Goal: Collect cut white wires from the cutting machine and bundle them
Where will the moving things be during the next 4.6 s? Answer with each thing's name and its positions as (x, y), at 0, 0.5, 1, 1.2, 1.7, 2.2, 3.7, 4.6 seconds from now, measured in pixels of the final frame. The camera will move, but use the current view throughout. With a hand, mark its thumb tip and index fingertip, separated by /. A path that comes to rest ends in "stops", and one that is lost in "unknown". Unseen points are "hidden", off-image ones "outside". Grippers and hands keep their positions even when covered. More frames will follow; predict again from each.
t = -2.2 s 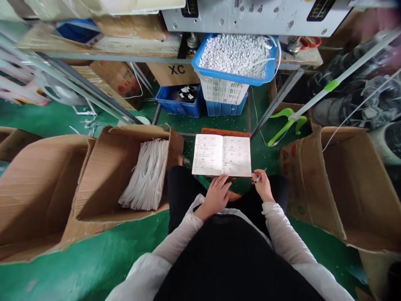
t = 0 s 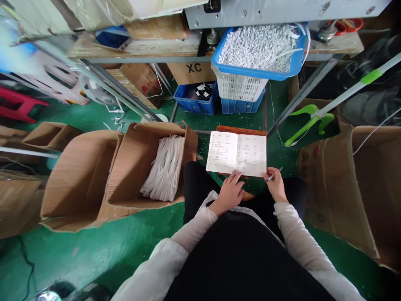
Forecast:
left hand: (242, 190)/(245, 185) (241, 190)/(244, 185) (241, 188)/(244, 184) (240, 184)/(244, 181) (239, 176)/(239, 169) (242, 175)/(239, 164) (214, 167)/(213, 165) (209, 166)/(211, 166)

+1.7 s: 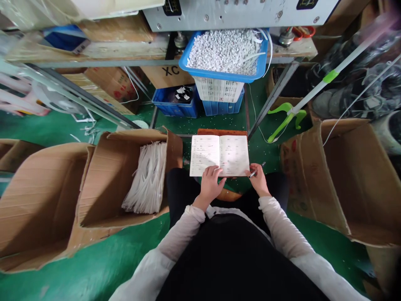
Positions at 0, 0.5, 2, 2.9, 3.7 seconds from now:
left hand: (224, 178)/(223, 170) (227, 176)/(222, 165) (198, 171)/(197, 170) (192, 171)/(195, 171) unknown

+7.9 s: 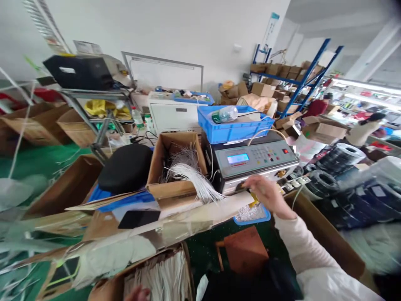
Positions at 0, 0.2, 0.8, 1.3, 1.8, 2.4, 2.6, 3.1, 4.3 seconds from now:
right hand: (253, 188)/(246, 186) (276, 171)/(270, 163) (270, 165)/(261, 162) (272, 166)/(263, 163) unknown

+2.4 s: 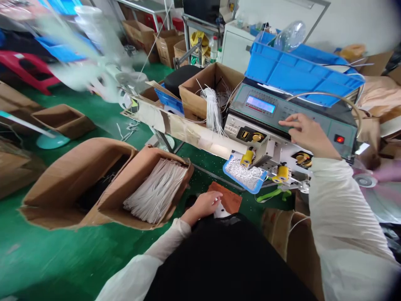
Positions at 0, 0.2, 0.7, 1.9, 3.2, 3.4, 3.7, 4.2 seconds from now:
single cut white wire: hidden hidden hidden hidden (295, 180) (266, 164) (259, 153) (286, 125)
left hand: (218, 200)/(222, 197) (218, 199)/(222, 196) (217, 192)/(221, 189) (236, 151)/(234, 155) (234, 141)/(239, 148) (250, 143)/(255, 155) (266, 149)/(270, 165) (227, 117)/(222, 109)
right hand: (293, 134)/(286, 125) (293, 135)/(287, 125) (291, 134)/(285, 125) (313, 136)/(315, 130) unknown

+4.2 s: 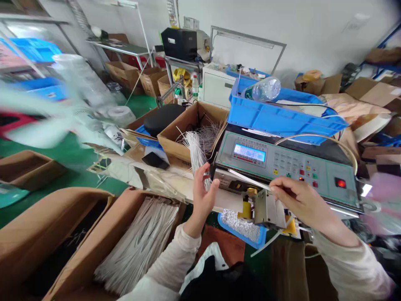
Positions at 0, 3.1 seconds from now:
single cut white wire: (288, 192) (278, 182)
right hand: (272, 187)/(272, 195) (360, 209)/(360, 211)

